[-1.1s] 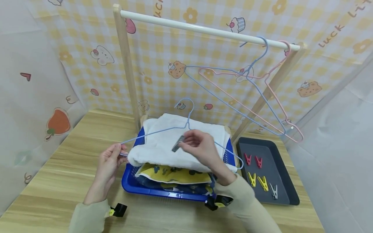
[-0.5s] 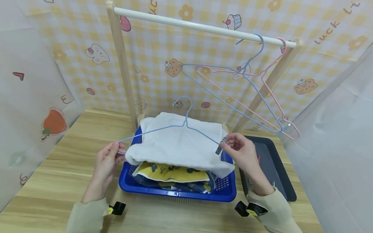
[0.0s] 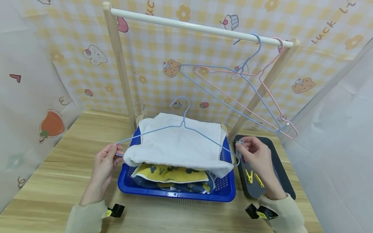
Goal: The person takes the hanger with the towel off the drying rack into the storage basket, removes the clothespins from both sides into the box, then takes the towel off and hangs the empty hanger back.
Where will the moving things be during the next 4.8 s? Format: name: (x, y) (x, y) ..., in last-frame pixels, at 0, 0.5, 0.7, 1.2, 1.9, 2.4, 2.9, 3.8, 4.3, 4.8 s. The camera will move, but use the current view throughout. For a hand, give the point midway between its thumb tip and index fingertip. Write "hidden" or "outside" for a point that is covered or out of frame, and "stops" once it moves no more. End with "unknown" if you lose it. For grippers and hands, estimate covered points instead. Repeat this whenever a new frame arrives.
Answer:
gray clothespin: (239, 149) (260, 154) (264, 159) (266, 169) stops
blue wire hanger: (183, 128) (182, 128) (183, 128) (183, 129) (181, 128) (178, 125) (174, 128) (162, 107) (168, 114) (164, 112)
left hand: (115, 147) (115, 147) (115, 147) (116, 148) (118, 147) (118, 150) (122, 154) (115, 147) (118, 148) (113, 148)
right hand: (238, 144) (259, 153) (262, 160) (265, 168) (248, 162) (225, 157) (222, 153) (217, 178) (215, 143) (215, 172)

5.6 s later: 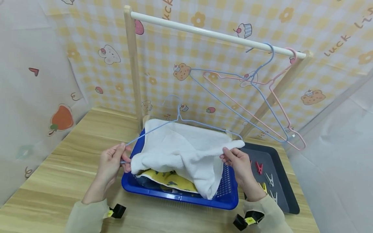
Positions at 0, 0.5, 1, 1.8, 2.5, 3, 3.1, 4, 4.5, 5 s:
blue wire hanger: (180, 122) (169, 112) (178, 116) (176, 113) (170, 109) (177, 116) (180, 118) (198, 117) (236, 70) hidden
white towel: (185, 154) (187, 153) (187, 153) (185, 154) (185, 162) stops
left hand: (125, 147) (118, 143) (123, 145) (122, 143) (117, 141) (121, 142) (122, 143) (129, 141) (132, 149) unknown
right hand: (222, 152) (221, 176) (221, 153) (219, 168) (217, 174) (232, 150) (239, 143) (261, 139) (280, 114) unknown

